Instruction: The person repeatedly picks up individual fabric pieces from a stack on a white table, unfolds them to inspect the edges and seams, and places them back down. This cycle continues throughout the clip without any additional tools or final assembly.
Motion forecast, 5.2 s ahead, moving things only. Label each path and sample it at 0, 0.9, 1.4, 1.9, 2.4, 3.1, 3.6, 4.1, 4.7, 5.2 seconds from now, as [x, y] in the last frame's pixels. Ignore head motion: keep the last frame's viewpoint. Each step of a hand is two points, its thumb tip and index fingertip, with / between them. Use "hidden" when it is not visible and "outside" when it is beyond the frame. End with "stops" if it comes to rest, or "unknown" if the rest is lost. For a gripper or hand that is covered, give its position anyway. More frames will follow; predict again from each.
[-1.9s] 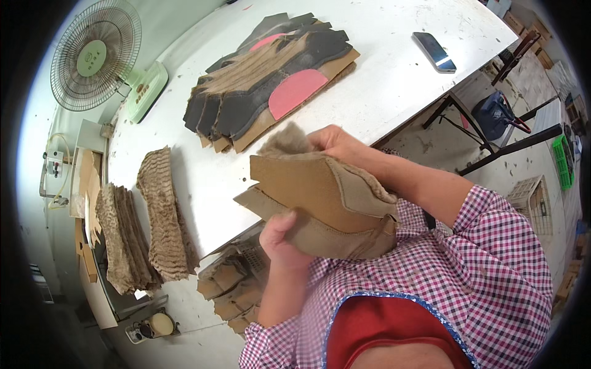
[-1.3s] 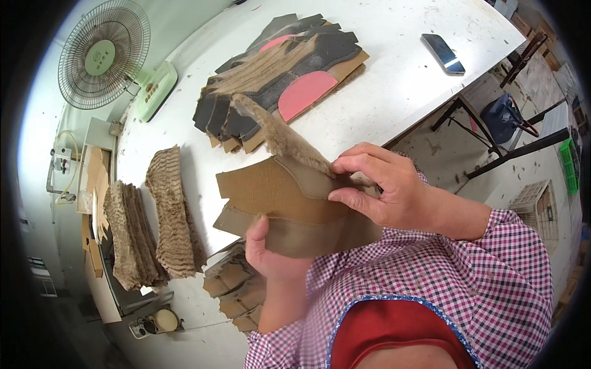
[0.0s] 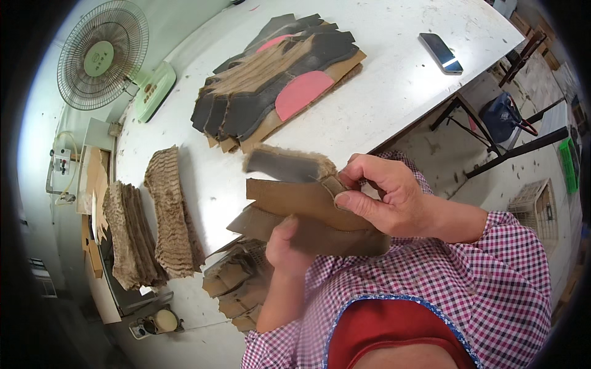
brown leather boot upper: [312, 220] [297, 146] [318, 160] [310, 179] [282, 194] [272, 198] [265, 191] [269, 183] [259, 173] [265, 155]
brown fur lining with grey backing: [291, 164] [378, 184] [385, 208] [386, 200] [355, 162] [330, 169] [311, 170] [319, 178] [329, 181] hidden
left hand: [282, 223]/[301, 190] [331, 208]/[324, 188] [280, 203]/[309, 182] [347, 248]/[344, 210] [315, 255]/[312, 214] [312, 238]/[303, 222] [306, 247]/[291, 202] [316, 221]/[297, 193] [330, 224]/[303, 196] [348, 224]/[329, 202]
right hand: [341, 200]/[344, 187] [330, 86]/[325, 103] [348, 80]/[335, 89] [342, 83]/[316, 117] [352, 130]/[351, 135] [347, 115]/[344, 106] [350, 207]/[351, 193] [360, 223]/[364, 215] [346, 210]/[351, 199] [348, 209]/[347, 195]

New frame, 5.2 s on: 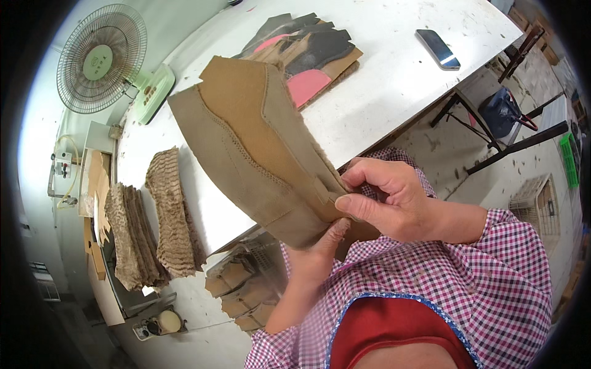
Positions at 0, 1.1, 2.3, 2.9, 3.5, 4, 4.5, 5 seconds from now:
brown leather boot upper: [263, 152] [305, 136] hidden hidden hidden hidden hidden hidden
brown fur lining with grey backing: hidden [325, 37] [309, 161] [313, 162] [342, 140] [346, 151] [328, 158] [198, 171]
left hand: [346, 220]/[327, 198] [353, 228]/[344, 215] [251, 182]/[256, 167] [266, 178]/[261, 175] [272, 163]/[259, 141] [319, 162]/[304, 138] [306, 161]/[292, 133] [195, 173]/[194, 177]
right hand: [345, 205]/[344, 191] [358, 90]/[372, 112] [332, 169]/[319, 145] [330, 184]/[316, 148] [293, 210]/[281, 172] [361, 158]/[361, 117] [388, 124]/[388, 92] [409, 103]/[404, 90]

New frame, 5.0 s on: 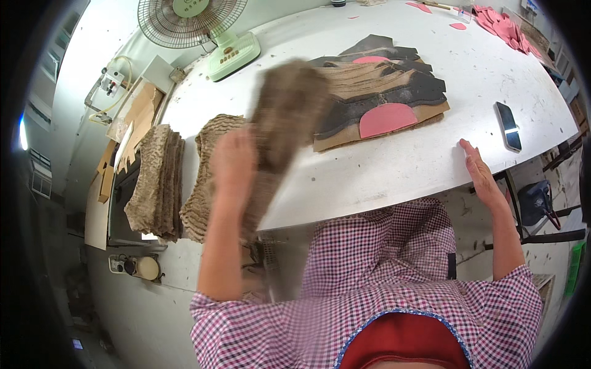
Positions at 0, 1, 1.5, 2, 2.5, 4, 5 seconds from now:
brown fur lining with grey backing: [275, 134] [227, 163] stops
brown leather boot upper: [388, 121] [366, 119] [376, 119] [345, 136] [309, 156] [363, 186] [367, 193]
brown fur lining with grey backing: [374, 101] [370, 102] [409, 156] [390, 189] [376, 128] [386, 127] [390, 146]
left hand: [254, 136]/[248, 140] [374, 141]/[378, 136] [365, 128]/[365, 117] [372, 144]/[384, 128] [354, 182]/[341, 164] [364, 223]/[378, 186] [320, 173]/[341, 151]
right hand: [467, 156]/[463, 144] [383, 106]/[382, 117] [419, 147]/[411, 144] [420, 190]/[399, 188] [400, 177]/[400, 155] [418, 192]/[420, 182] [414, 204]/[417, 198]

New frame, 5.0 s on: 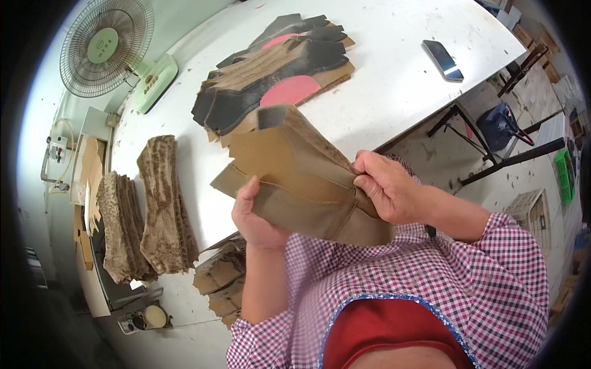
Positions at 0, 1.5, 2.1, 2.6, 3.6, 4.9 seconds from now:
brown leather boot upper: [305, 189] [294, 211] [294, 220] [300, 223] [309, 223] [314, 175]
brown fur lining with grey backing: [309, 134] [293, 150] [296, 156] [303, 164] [306, 177] [384, 193]
left hand: [245, 189]/[261, 157] [250, 218]/[259, 175] [251, 237]/[262, 191] [260, 236]/[273, 194] [286, 231]/[304, 199] [349, 241]/[351, 213]
right hand: [357, 186]/[358, 179] [342, 199]/[344, 177] [346, 219]/[349, 193] [348, 221]/[352, 206] [345, 212]/[352, 201] [347, 100]/[318, 128]

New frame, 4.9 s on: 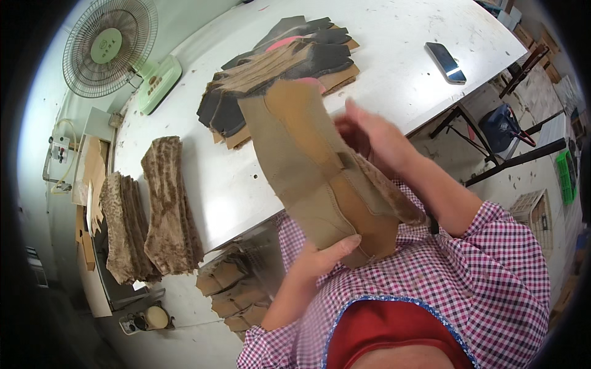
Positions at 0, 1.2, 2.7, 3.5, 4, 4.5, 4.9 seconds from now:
brown leather boot upper: [319, 175] [274, 189] [268, 165] [284, 142] [313, 141] [315, 93] hidden
brown fur lining with grey backing: [388, 192] [328, 164] [323, 163] [329, 95] [332, 51] [262, 125] [325, 154]
left hand: [354, 241]/[355, 213] [307, 231]/[296, 192] [332, 215]/[305, 189] [358, 221]/[340, 198] [376, 226]/[365, 211] [287, 209]/[278, 190] [310, 196]/[297, 176]
right hand: [350, 101]/[322, 129] [364, 153]/[363, 132] [351, 201]/[355, 190] [357, 187]/[361, 179] [374, 103]/[367, 102] [386, 42]/[365, 49] [365, 101]/[366, 110]

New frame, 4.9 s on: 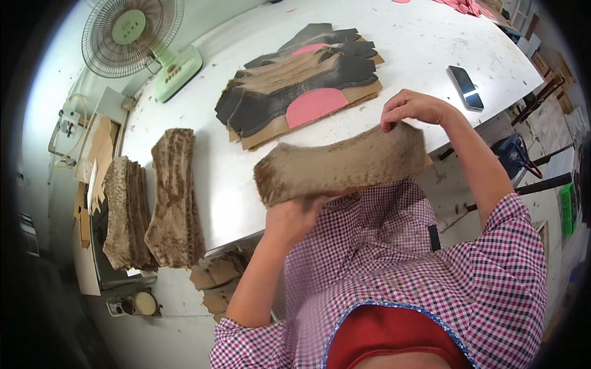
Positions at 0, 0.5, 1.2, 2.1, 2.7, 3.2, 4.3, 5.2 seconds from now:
brown fur lining with grey backing: [342, 166] [354, 161] [350, 162] [367, 158] [361, 159] [362, 159] [346, 166] [177, 195]
left hand: [322, 204]/[311, 183] [318, 208]/[322, 197] [320, 207]/[326, 196] [335, 167]/[335, 146] [345, 176]/[339, 144] [384, 171]/[389, 139] [286, 171]/[271, 146] [159, 197]/[161, 210]
right hand: [388, 119]/[387, 128] [334, 184]/[301, 155] [329, 179]/[304, 168] [440, 150]/[436, 120] [411, 120]/[419, 122] [419, 117]/[417, 115] [395, 135]/[402, 104] [422, 108]/[410, 105]

